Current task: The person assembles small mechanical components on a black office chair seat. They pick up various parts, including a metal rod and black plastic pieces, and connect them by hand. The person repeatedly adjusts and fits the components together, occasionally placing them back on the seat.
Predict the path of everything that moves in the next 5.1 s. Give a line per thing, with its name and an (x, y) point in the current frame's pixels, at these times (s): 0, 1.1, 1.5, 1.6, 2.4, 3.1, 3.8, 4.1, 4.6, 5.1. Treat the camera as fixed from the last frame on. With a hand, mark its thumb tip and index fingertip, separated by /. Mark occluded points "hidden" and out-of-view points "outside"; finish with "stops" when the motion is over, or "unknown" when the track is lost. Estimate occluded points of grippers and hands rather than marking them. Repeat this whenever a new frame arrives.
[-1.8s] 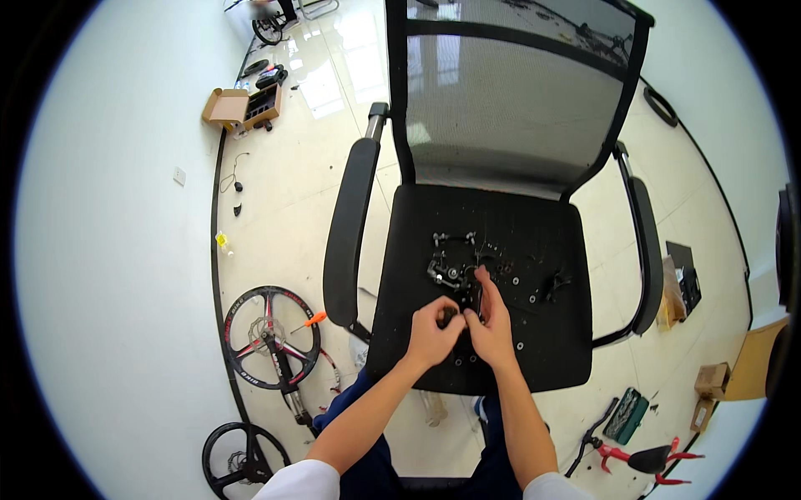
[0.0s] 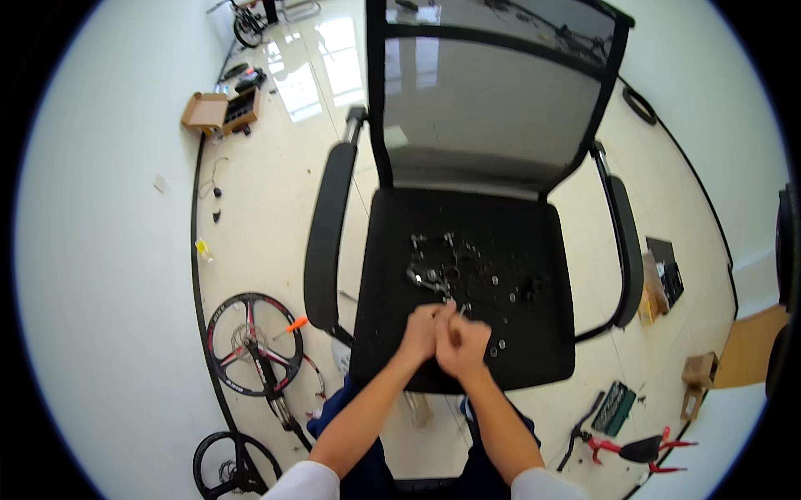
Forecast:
black brake caliper: (441, 327) (445, 338) (448, 330) (453, 330) (417, 310) (404, 314) (411, 314) (415, 313) (418, 315) (452, 328)
thin black hex key: hidden (466, 334) (472, 331) (475, 327) (450, 279) (446, 287) (446, 284) (444, 286) (448, 286) (467, 306)
left hand: (456, 312)/(454, 327) (452, 311)/(459, 330) (450, 312)/(452, 325) (453, 310)/(455, 324) (419, 287)/(423, 302) (404, 284)/(410, 300) (411, 287)/(416, 303) (416, 290)/(420, 307) (420, 293)/(422, 311) (456, 317)/(448, 322)
right hand: (449, 308)/(457, 328) (495, 272)/(492, 300) (497, 277)/(501, 301) (499, 276)/(503, 301) (442, 304)/(440, 301) (436, 302)/(435, 298) (434, 304)/(435, 303) (435, 308)/(437, 307) (436, 311)/(440, 301) (477, 287)/(488, 309)

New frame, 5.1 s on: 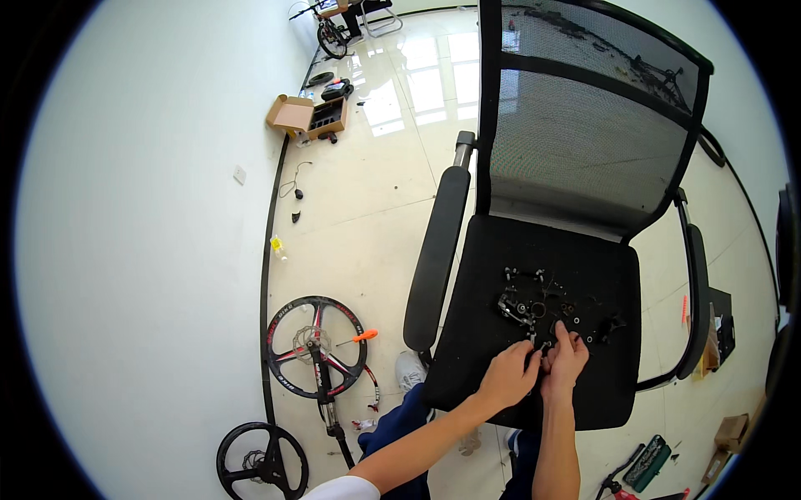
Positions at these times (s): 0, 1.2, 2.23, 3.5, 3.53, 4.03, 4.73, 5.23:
black brake caliper: (532, 361) (486, 358) (489, 352) (498, 354) (499, 354) (522, 351) (538, 364) (524, 358)
thin black hex key: (551, 341) (526, 354) (515, 353) (525, 355) (526, 356) (544, 337) hidden hidden
left hand: (538, 351)/(529, 354) (504, 342)/(500, 356) (494, 332)/(500, 345) (510, 329)/(509, 347) (510, 330)/(510, 348) (531, 354)/(523, 344) (546, 351)/(544, 350) (532, 339)/(529, 342)
right hand: (563, 324)/(569, 347) (512, 363)/(542, 336) (514, 350)/(539, 346) (517, 361)/(537, 364) (517, 362)/(537, 364) (563, 327)/(553, 327) (565, 324)/(576, 350) (542, 335)/(549, 361)

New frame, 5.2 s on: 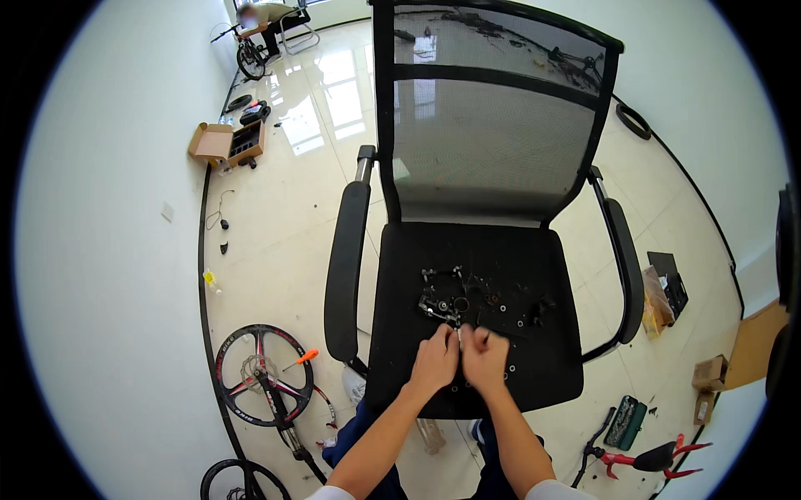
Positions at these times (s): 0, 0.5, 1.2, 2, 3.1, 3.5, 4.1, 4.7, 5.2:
black brake caliper: (453, 354) (450, 349) (459, 358) (468, 360) (460, 358) (436, 351) (415, 351) (409, 344) (415, 340)
thin black hex key: hidden hidden (493, 333) hidden (476, 328) (476, 323) (444, 339) (431, 337) (439, 336)
left hand: (456, 335)/(455, 338) (449, 327)/(454, 345) (459, 329)/(465, 349) (464, 333)/(460, 345) (471, 344)/(468, 349) (440, 321)/(446, 336) (420, 326)/(426, 339) (399, 324)/(411, 331) (406, 318)/(419, 328)
right hand: (464, 329)/(477, 352) (490, 314)/(506, 331) (479, 316)/(498, 328) (481, 315)/(501, 332) (478, 324)/(493, 338) (496, 310)/(488, 322) (451, 340)/(463, 331) (435, 340)/(457, 356) (442, 340)/(462, 359)

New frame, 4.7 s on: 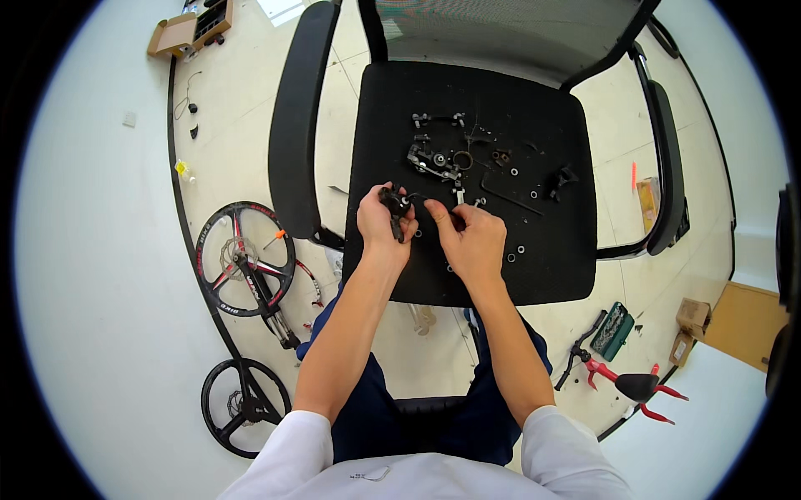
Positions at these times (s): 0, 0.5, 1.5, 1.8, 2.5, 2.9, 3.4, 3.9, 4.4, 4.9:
black brake caliper: (397, 207) (405, 202) (418, 218) (417, 209) (421, 202) (429, 190) (428, 184) (430, 180) (431, 182) (442, 188)
thin black hex key: (425, 199) (436, 198) (448, 210) (449, 203) (449, 195) (465, 198) (458, 208) (461, 203) (458, 212) (472, 211)
left hand: (385, 182)/(400, 190) (394, 175)/(410, 187) (420, 180)/(428, 203) (411, 168)/(432, 190) (409, 176)/(433, 170) (415, 174)/(424, 161) (432, 180)/(431, 170) (434, 188)/(430, 161) (433, 181)/(428, 163) (451, 200)/(441, 172)
right hand: (431, 203)/(457, 226) (439, 203)/(463, 229) (463, 197)/(470, 224) (462, 190)/(469, 227) (462, 187)/(469, 229) (458, 194)/(465, 212) (446, 203)/(447, 190) (446, 202)/(449, 191) (441, 206)/(449, 181) (447, 204)/(463, 193)

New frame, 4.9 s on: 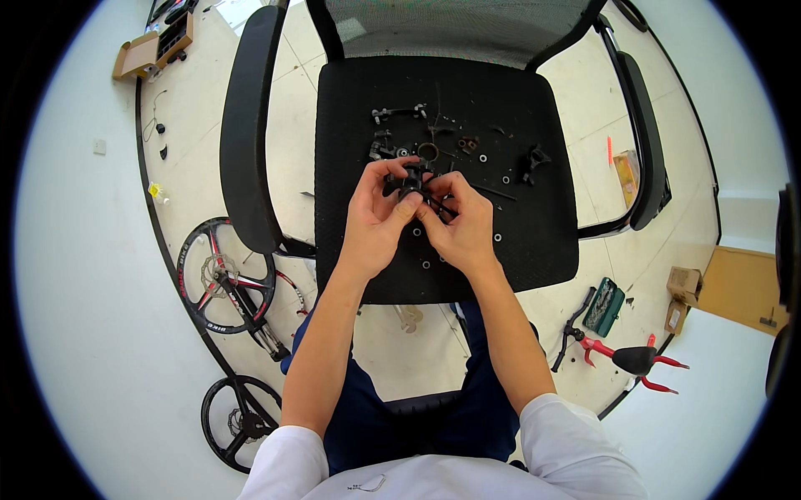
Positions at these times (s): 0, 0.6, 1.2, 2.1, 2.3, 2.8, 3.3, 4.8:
black brake caliper: (408, 185) (408, 182) (415, 181) (370, 187) (354, 191) (384, 206) (392, 214) (377, 214)
thin black hex key: (441, 206) (446, 202) (448, 187) (472, 164) (474, 166) (479, 172) stops
thick black hex key: (487, 190) (487, 190) (487, 190) (487, 190) (455, 174) (405, 194) (394, 197) (386, 207)
left hand: (418, 197)/(405, 169) (411, 201)/(413, 164) (417, 202)/(411, 166) (351, 156)/(364, 164) (338, 155)/(356, 166) (379, 167)/(387, 189) (386, 176)/(393, 200) (374, 173)/(382, 196)
right hand: (416, 201)/(431, 189) (416, 201)/(428, 185) (427, 192)/(431, 185) (476, 181)/(481, 166) (462, 182)/(466, 173) (414, 191)/(414, 201) (401, 206)/(403, 204) (405, 215)/(414, 217)

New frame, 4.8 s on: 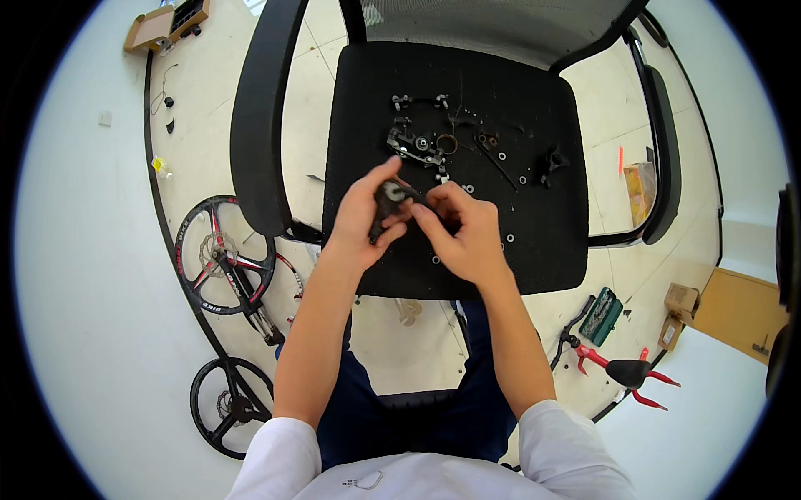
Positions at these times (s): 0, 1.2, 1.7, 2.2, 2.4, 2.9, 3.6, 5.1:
black brake caliper: (390, 203) (424, 232) (402, 209) (423, 205) (424, 208) (427, 201) (438, 209) (435, 210)
thick black hex key: (418, 197) (461, 200) (434, 217) (443, 210) (449, 206) (446, 240) hidden (444, 241)
left hand: (391, 160)/(398, 184) (438, 189)/(436, 221) (402, 159)/(411, 191) (425, 157)/(433, 188) (426, 160)/(434, 193) (423, 160)/(430, 191) (446, 168)/(452, 191) (422, 166)/(432, 197)
right hand: (421, 206)/(429, 210) (484, 223)/(466, 180) (454, 296)/(432, 258) (456, 271)/(427, 235) (458, 255)/(442, 228) (451, 287)/(447, 250) (463, 282)/(430, 218) (452, 264)/(434, 278)

